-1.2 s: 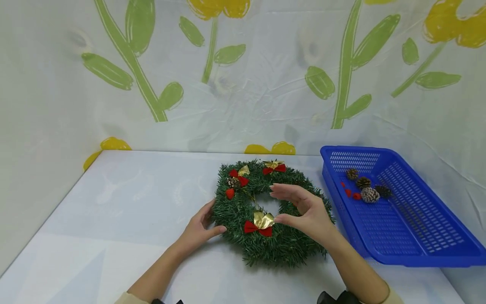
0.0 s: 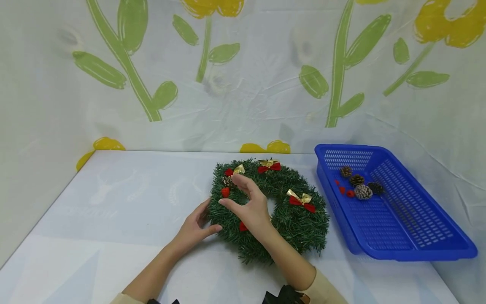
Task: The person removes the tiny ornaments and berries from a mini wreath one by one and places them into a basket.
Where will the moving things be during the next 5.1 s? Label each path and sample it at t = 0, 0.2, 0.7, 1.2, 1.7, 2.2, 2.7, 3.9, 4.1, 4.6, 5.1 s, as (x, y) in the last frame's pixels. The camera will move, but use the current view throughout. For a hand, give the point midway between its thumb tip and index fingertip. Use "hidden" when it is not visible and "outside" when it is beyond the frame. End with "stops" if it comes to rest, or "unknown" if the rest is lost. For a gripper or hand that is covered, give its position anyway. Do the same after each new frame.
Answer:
small red berry ornament: (226, 193) (226, 193) (226, 193) (226, 193) (225, 196) (225, 195) (225, 194) (234, 188) (242, 185) (263, 178) (289, 168)
right hand: (225, 189) (225, 189) (222, 193) (222, 195) (220, 198) (221, 196) (223, 195) (232, 191) (238, 188) (259, 179) (285, 166)

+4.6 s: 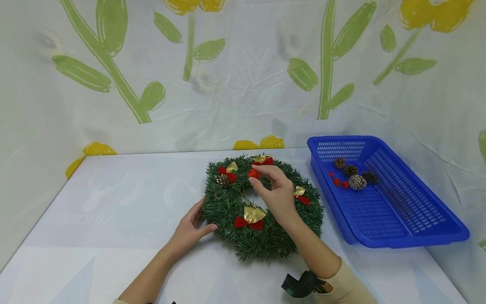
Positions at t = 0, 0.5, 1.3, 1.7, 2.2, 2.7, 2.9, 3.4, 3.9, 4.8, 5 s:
small red berry ornament: (254, 174) (280, 162) (325, 150) (337, 147) (345, 144) (350, 145) (349, 150) (346, 172) (342, 186) hidden hidden
right hand: (250, 175) (276, 160) (323, 150) (335, 146) (342, 141) (347, 145) (346, 152) (344, 175) (341, 188) (336, 194) (338, 192)

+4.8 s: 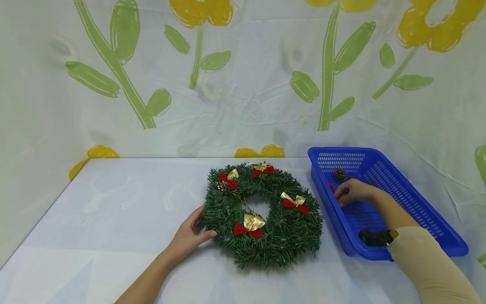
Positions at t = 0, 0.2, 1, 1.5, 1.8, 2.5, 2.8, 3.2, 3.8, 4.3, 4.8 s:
right hand: (336, 204) (337, 202) (340, 177) (339, 169) (335, 163) (310, 154) (300, 150) (285, 148) (255, 154) (236, 161) (220, 176)

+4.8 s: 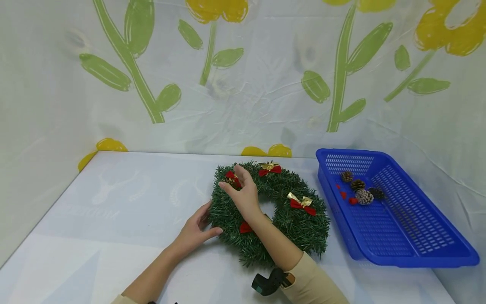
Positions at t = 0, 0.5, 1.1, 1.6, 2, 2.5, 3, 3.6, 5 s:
small gold-tipped pine cone: (230, 184) (230, 184) (230, 185) (231, 186) (234, 184) (233, 182) (234, 186) (240, 193) (286, 193)
right hand: (227, 173) (225, 178) (225, 181) (224, 182) (226, 179) (226, 177) (226, 184) (233, 194) (282, 195)

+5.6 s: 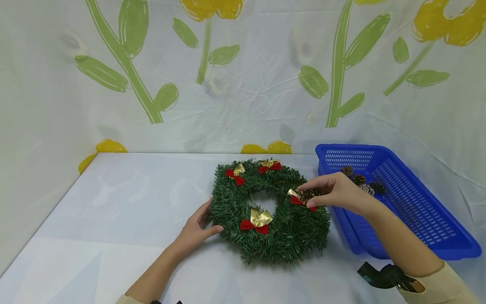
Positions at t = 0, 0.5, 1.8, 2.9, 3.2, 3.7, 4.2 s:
small gold-tipped pine cone: (305, 196) (336, 183) (363, 190) (355, 206) stops
right hand: (302, 197) (333, 186) (362, 191) (354, 207) (355, 202) (353, 186) unknown

